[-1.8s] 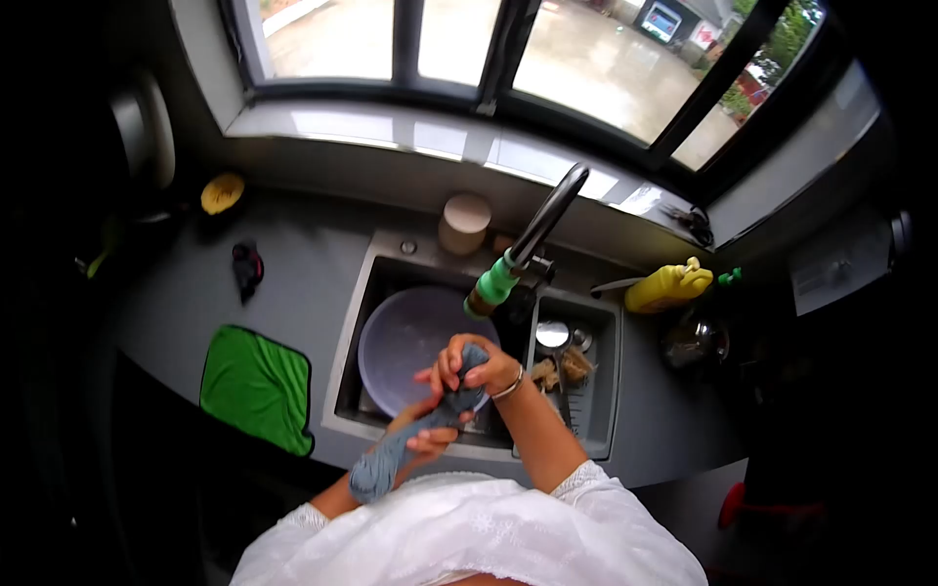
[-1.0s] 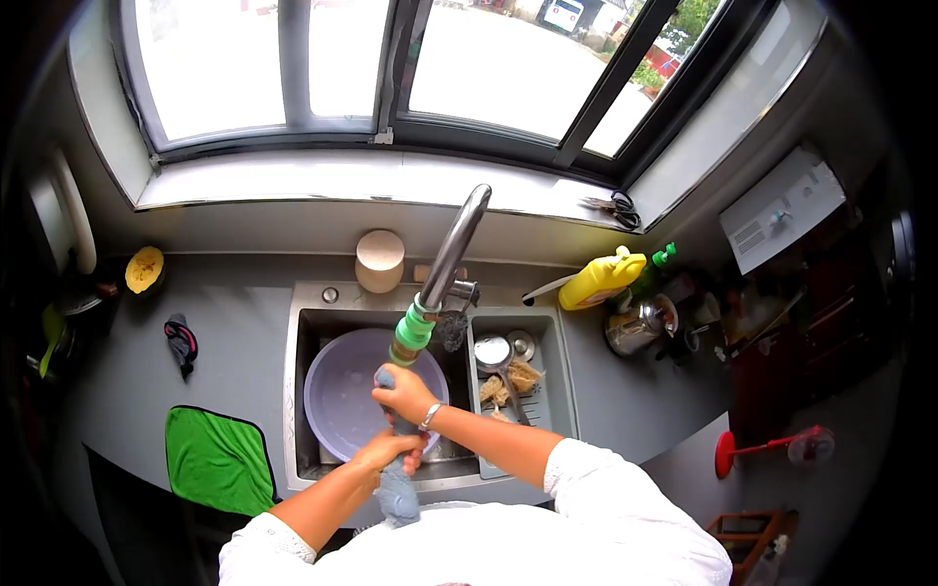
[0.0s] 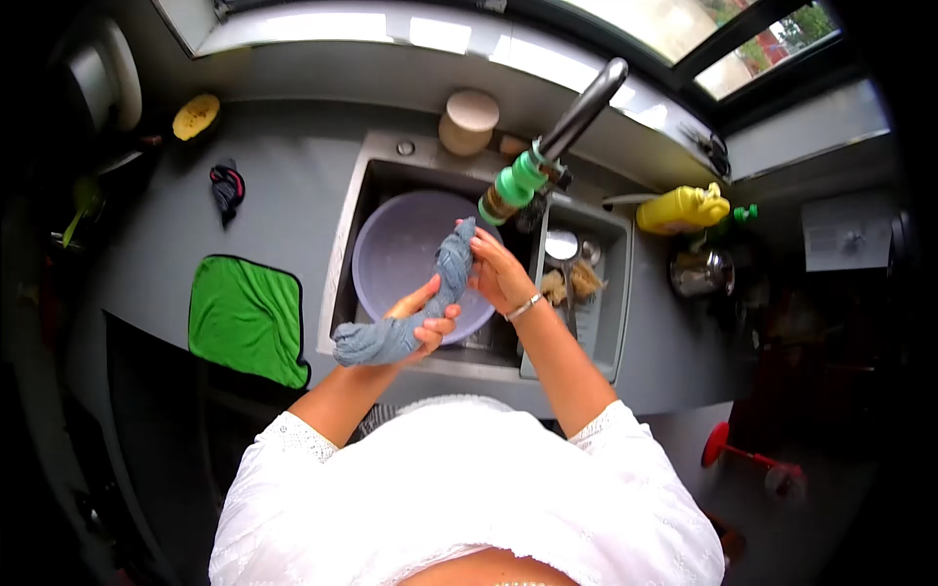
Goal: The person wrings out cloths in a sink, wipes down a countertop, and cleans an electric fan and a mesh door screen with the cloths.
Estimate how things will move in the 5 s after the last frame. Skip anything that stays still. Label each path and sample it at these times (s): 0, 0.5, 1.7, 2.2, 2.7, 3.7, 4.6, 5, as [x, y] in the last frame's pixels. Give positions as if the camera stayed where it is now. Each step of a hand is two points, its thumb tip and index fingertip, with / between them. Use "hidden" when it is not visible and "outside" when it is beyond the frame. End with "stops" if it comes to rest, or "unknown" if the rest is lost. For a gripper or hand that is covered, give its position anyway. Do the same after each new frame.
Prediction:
blue-gray cloth: [422, 309] [429, 333] [450, 336] [410, 323] [410, 309] [409, 276] [520, 289] [479, 299]
left hand: [429, 280]/[449, 309] [430, 292]/[451, 324] [490, 321]/[477, 327] [428, 254]/[449, 297] [422, 323]/[419, 341] [360, 207]/[367, 225] [558, 383]/[547, 372] [521, 366]/[524, 356]
right hand: [476, 239]/[460, 232] [501, 258]/[495, 259] [445, 266]/[454, 258] [420, 248]/[423, 226] [372, 395]/[373, 393] [440, 373]/[446, 369] [536, 227]/[541, 237] [463, 240]/[471, 240]

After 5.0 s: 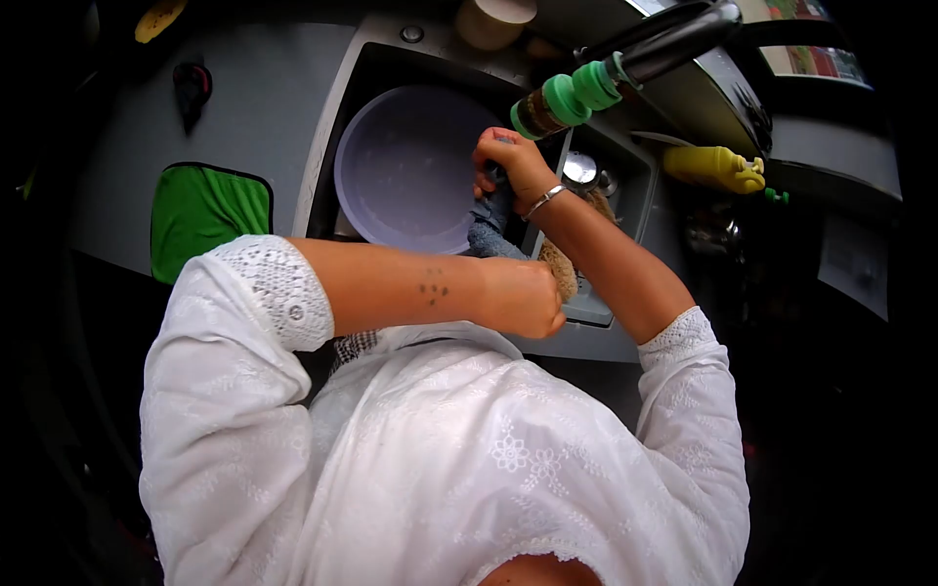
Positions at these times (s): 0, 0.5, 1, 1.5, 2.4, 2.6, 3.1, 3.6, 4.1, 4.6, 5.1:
blue-gray cloth: [490, 227] [470, 213] [467, 231] [477, 183] [581, 261] [544, 268] [479, 226] [465, 216] [427, 275] [579, 318] [594, 345]
dark gray and pink cloth: [191, 91] [191, 91] [191, 91] [191, 91] [191, 91] [191, 91] [191, 91] [191, 91] [191, 91] [195, 76] [237, 77]
left hand: [529, 313]/[535, 304] [504, 296]/[513, 291] [469, 154]/[468, 141] [426, 139]/[429, 158] [608, 386]/[598, 385] [546, 384]/[551, 379] [488, 301]/[491, 295] [502, 310]/[505, 300] [302, 118]/[341, 125] [213, 82]/[205, 52] [206, 71]/[228, 59]
right hand: [477, 150]/[487, 152] [457, 149]/[467, 146] [453, 206]/[439, 181] [430, 225]/[418, 199] [618, 176]/[613, 206] [542, 161]/[551, 186] [453, 147]/[475, 162] [460, 146]/[461, 157] [465, 246]/[442, 220] [621, 327]/[616, 269] [632, 336]/[609, 317]

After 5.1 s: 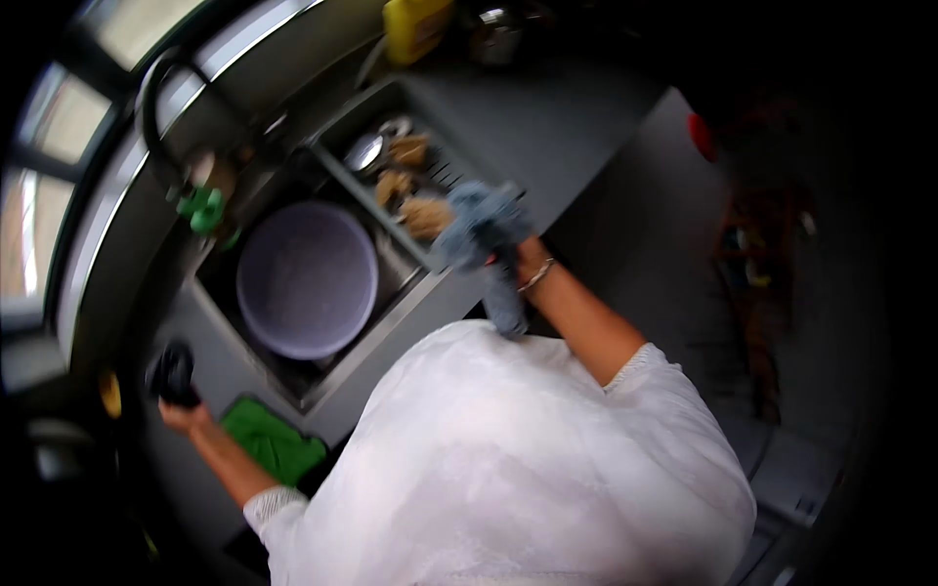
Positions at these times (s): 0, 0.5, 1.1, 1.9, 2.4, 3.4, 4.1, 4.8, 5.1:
blue-gray cloth: [481, 239] [331, 348] [289, 494] [285, 478] [283, 476] [268, 489] [284, 480] [348, 459] [474, 349]
dark gray and pink cloth: [173, 375] [389, 358] [258, 468] [253, 452] [251, 450] [229, 459] [249, 451] [326, 448] [477, 301]
purple plastic basin: [306, 280] [306, 280] [304, 281] [284, 288] [293, 268] [294, 307] [275, 332] [358, 334] [559, 204]
left hand: [159, 391]/[160, 374] [360, 368]/[355, 311] [263, 513]/[250, 484] [252, 497]/[245, 464] [247, 493]/[242, 460] [225, 511]/[216, 471] [244, 507]/[229, 471] [315, 481]/[299, 444] [441, 366]/[421, 322]
right hand: [495, 195]/[464, 210] [368, 320]/[337, 306] [357, 256]/[365, 242] [309, 244]/[299, 213] [334, 217]/[326, 191] [365, 288]/[367, 288] [352, 347]/[359, 351] [465, 308]/[468, 309] [624, 241]/[621, 244]

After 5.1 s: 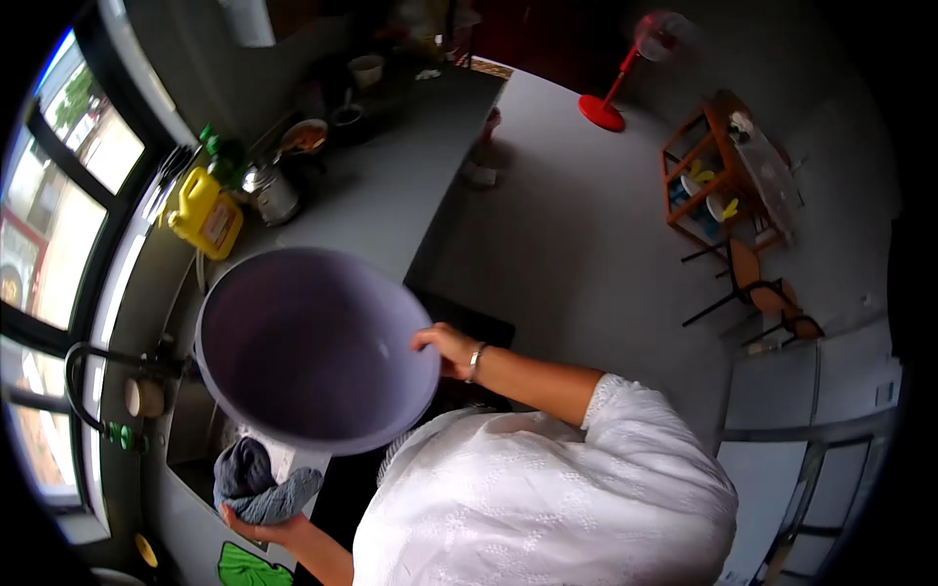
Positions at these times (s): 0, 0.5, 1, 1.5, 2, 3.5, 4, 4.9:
blue-gray cloth: [273, 501] [367, 311] [464, 137] [527, 93] [551, 78] [563, 32] [554, 21] [566, 51]
dark gray and pink cloth: [243, 467] [365, 265] [468, 118] [529, 80] [545, 67] [557, 28] [553, 20] [562, 53]
purple plastic basin: [315, 349] [550, 250] [602, 253] [631, 274] [629, 177] [600, 95] [592, 89] [578, 95]
left hand: [226, 516]/[220, 486] [317, 278]/[334, 260] [443, 109]/[451, 116] [522, 78]/[521, 82] [541, 62]/[537, 67] [553, 20]/[551, 25] [548, 13]/[547, 19] [564, 45]/[559, 54]
right hand: [412, 346]/[411, 351] [574, 294]/[575, 301] [620, 279]/[617, 283] [646, 283]/[644, 284] [649, 185]/[649, 188] [615, 90]/[615, 94] [607, 83]/[607, 86] [589, 90]/[594, 93]

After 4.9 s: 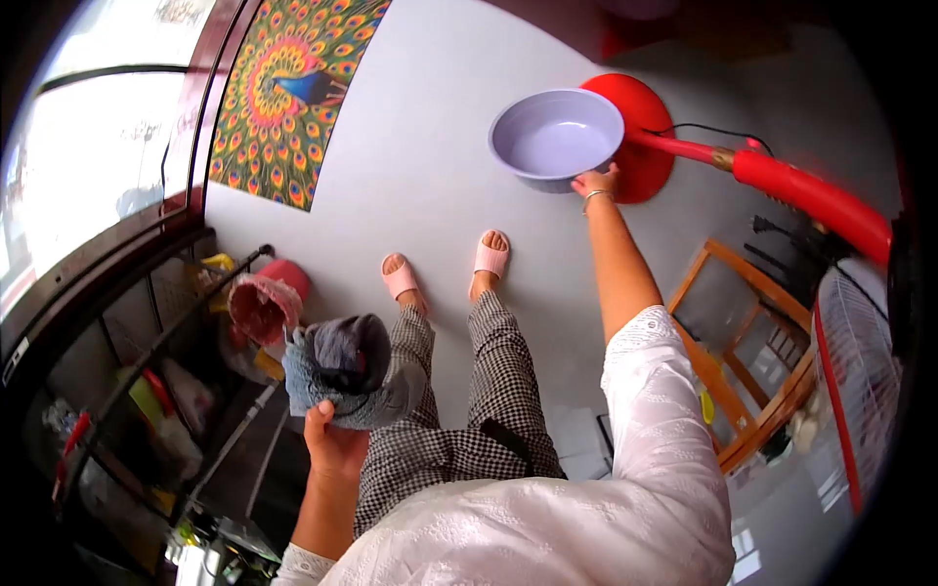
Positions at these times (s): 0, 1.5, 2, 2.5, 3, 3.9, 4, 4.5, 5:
blue-gray cloth: [349, 398] outside outside outside [213, 582] [198, 556] [193, 544] [153, 474] [90, 384]
dark gray and pink cloth: [347, 352] outside outside outside outside [232, 569] [229, 561] [171, 522] [190, 531]
purple plastic basin: [555, 138] [528, 165] [528, 165] [528, 165] [528, 165] [528, 165] [528, 165] hidden hidden
left hand: [324, 405]/[334, 359] outside outside outside outside [208, 568]/[206, 544] [209, 560]/[207, 538] [163, 523]/[162, 506] [182, 525]/[179, 515]
right hand: [582, 169]/[605, 163] outside outside outside [49, 404]/[56, 406] [177, 543]/[178, 527] [167, 524]/[169, 508] [140, 460]/[144, 443] [70, 360]/[72, 350]

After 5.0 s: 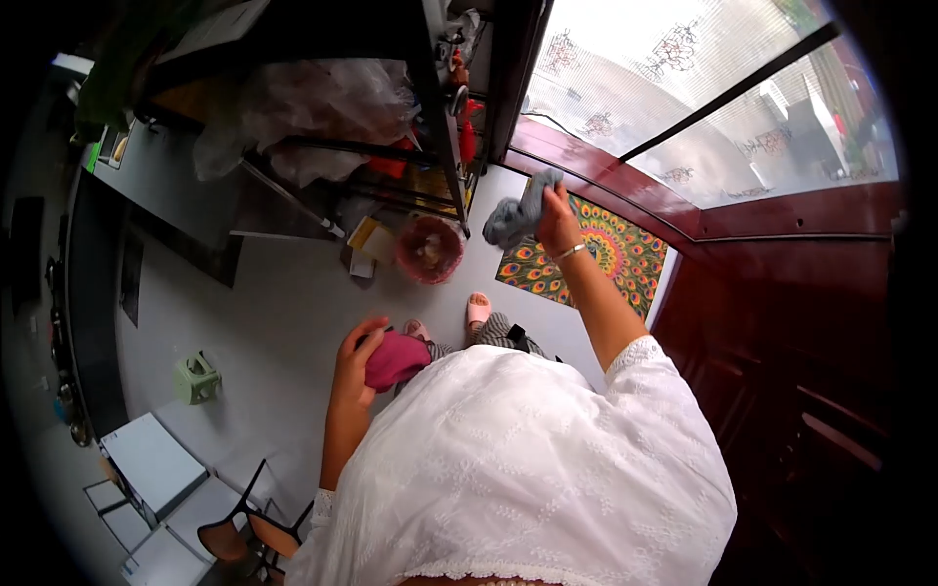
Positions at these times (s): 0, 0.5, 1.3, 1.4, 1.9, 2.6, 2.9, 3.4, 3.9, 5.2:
blue-gray cloth: [520, 214] [475, 194] [438, 200] [434, 208] [430, 228] [424, 224] [424, 224] [424, 224] [424, 224] hidden
dark gray and pink cloth: [394, 359] [386, 372] [429, 265] [433, 255] [375, 316] [369, 350] [274, 372] [197, 377] [136, 268] [145, 183]
left hand: [380, 333]/[384, 322] [364, 356]/[366, 348] [440, 228]/[430, 223] [424, 233]/[422, 232] [420, 272]/[415, 278] [366, 353]/[360, 325] [268, 393]/[254, 374] [192, 414]/[189, 403] [111, 285]/[110, 275] [148, 314]/[151, 311]
right hand: [548, 188]/[544, 171] [465, 154]/[454, 156] [452, 182]/[441, 173] [457, 188]/[445, 177] [481, 193]/[475, 186] [395, 353]/[370, 318] [271, 358]/[270, 353] [187, 332]/[187, 329] [144, 211]/[146, 200] [143, 199]/[143, 185]

